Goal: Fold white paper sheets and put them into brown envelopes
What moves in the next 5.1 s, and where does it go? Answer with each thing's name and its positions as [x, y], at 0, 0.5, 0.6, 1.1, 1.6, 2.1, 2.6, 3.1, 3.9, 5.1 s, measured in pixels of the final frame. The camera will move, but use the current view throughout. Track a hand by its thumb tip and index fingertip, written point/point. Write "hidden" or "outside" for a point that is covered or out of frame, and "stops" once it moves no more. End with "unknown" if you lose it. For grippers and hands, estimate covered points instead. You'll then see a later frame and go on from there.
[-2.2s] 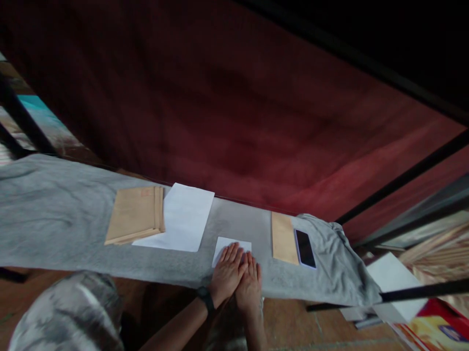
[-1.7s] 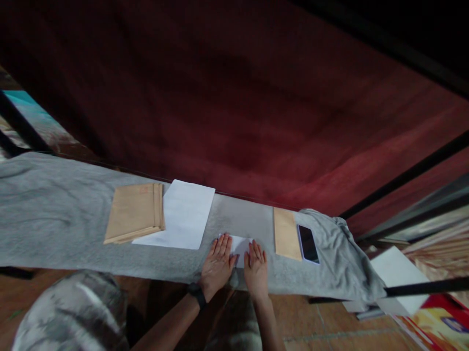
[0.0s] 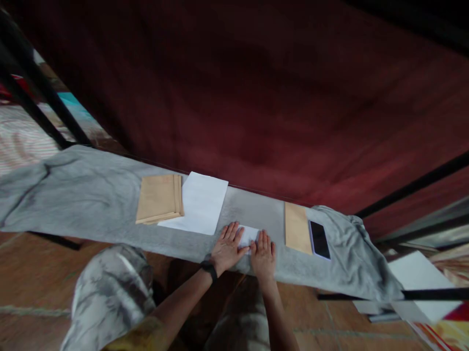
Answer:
folded white paper: [244, 239] [248, 239] [247, 239] [247, 240] [248, 240] [249, 240] [244, 244] [247, 250] [253, 237] [251, 239]
left hand: [248, 248]/[243, 230] [249, 250]/[243, 230] [249, 251]/[243, 231] [250, 253]/[253, 239] [253, 249]/[259, 239] [249, 235]/[252, 226] [243, 234]/[243, 233] [244, 234]/[241, 235] [240, 240]/[240, 224] [247, 244]/[245, 226]
right hand: [254, 246]/[257, 235] [253, 259]/[257, 242] [250, 261]/[253, 244] [251, 262]/[255, 246] [251, 260]/[253, 246] [251, 258]/[253, 244] [251, 259]/[253, 245] [243, 269]/[248, 246] [266, 254]/[273, 239] [262, 246]/[270, 238]

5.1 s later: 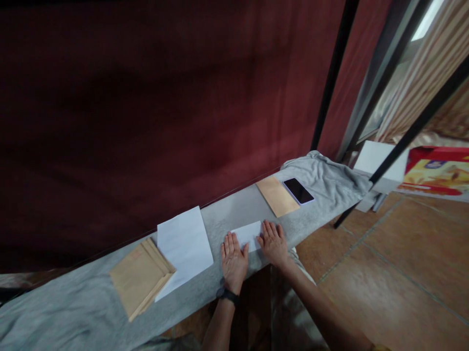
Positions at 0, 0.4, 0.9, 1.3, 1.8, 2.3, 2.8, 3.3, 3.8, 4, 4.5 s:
left hand: [246, 246]/[234, 233] [244, 247]/[234, 235] [256, 242]/[250, 229] [251, 241]/[241, 229] [242, 244]/[230, 234] [241, 244]/[230, 233] [239, 245]/[227, 236] [235, 251]/[229, 239] [258, 263]/[255, 246] [258, 263]/[254, 246] [252, 257]/[241, 243]
right hand: [258, 237]/[261, 225] [248, 242]/[249, 229] [258, 239]/[255, 226] [257, 239]/[256, 226] [257, 238]/[256, 225] [252, 248]/[252, 234] [262, 246]/[263, 232] [263, 247]/[263, 232] [264, 247]/[263, 232] [261, 253]/[257, 239] [261, 254]/[259, 238]

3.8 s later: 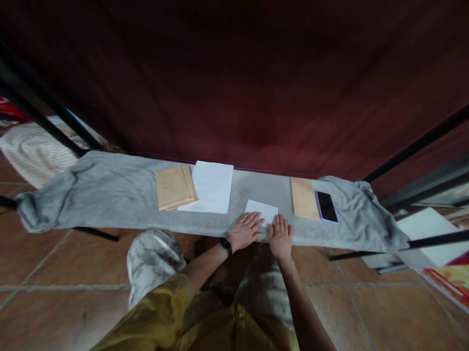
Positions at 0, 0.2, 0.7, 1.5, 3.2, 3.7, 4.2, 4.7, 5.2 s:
folded white paper: [261, 214] [261, 214] [261, 214] [261, 213] [270, 200] [258, 211] stops
left hand: [261, 235]/[265, 222] [261, 234]/[264, 221] [258, 227]/[255, 212] [263, 214]/[260, 203] [253, 212]/[250, 206] [240, 213]/[243, 199] [245, 216]/[250, 208] [267, 219]/[263, 207] [256, 218]/[256, 206]
right hand: [272, 228]/[277, 217] [267, 229]/[269, 218] [267, 230]/[271, 219] [269, 229]/[272, 218] [275, 211]/[269, 206] [277, 220]/[280, 211] [273, 224]/[271, 216] [270, 226]/[269, 215] [260, 218]/[260, 210]

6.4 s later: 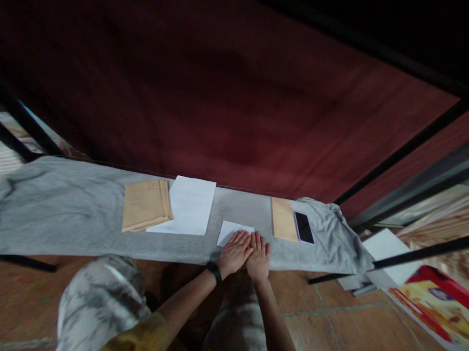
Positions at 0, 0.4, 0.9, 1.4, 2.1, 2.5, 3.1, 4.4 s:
left hand: [250, 249]/[251, 237] [250, 243]/[250, 230] [237, 244]/[238, 230] [239, 248]/[240, 233] [239, 248]/[240, 232] [241, 249]/[247, 239] [252, 246]/[252, 233] [224, 238]/[228, 231]
right hand: [251, 249]/[251, 235] [249, 246]/[253, 235] [249, 246]/[253, 234] [248, 242]/[247, 231] [248, 262]/[248, 246] stops

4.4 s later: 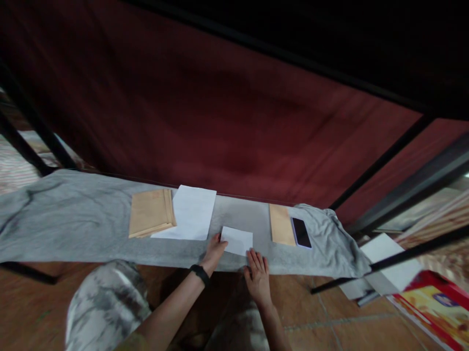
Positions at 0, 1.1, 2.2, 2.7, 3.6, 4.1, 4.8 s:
left hand: [225, 243]/[228, 236] [223, 244]/[226, 225] [237, 246]/[233, 232] [233, 246]/[233, 232] [230, 252]/[228, 238] [230, 260]/[226, 245] [239, 254]/[239, 243]
right hand: [248, 269]/[248, 253] [260, 247]/[263, 239] [254, 248]/[253, 242] [241, 246]/[244, 235] [242, 254]/[244, 242] [246, 254]/[243, 245] [242, 263]/[238, 248]

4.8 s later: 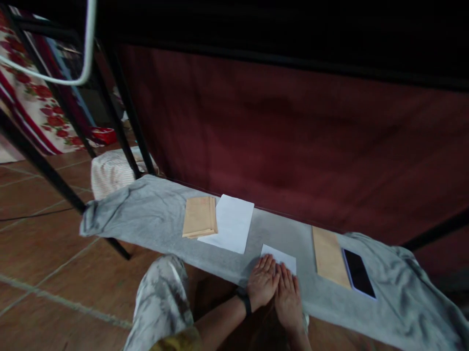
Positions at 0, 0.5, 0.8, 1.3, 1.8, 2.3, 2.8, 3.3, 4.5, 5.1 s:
left hand: [277, 277]/[277, 263] [276, 266]/[272, 250] [271, 264]/[272, 250] [272, 263]/[270, 248] [267, 265]/[263, 249] [278, 284]/[280, 267] [278, 278]/[278, 264] [279, 269]/[275, 251] [276, 268]/[274, 253] [284, 275]/[286, 261]
right hand: [280, 289]/[276, 269] [281, 285]/[283, 270] [283, 271]/[286, 261] [284, 266]/[288, 256] [289, 270]/[294, 258] [288, 272]/[293, 260] [280, 282]/[279, 265] [283, 283]/[286, 268] [287, 273]/[293, 260] [287, 273]/[292, 259]

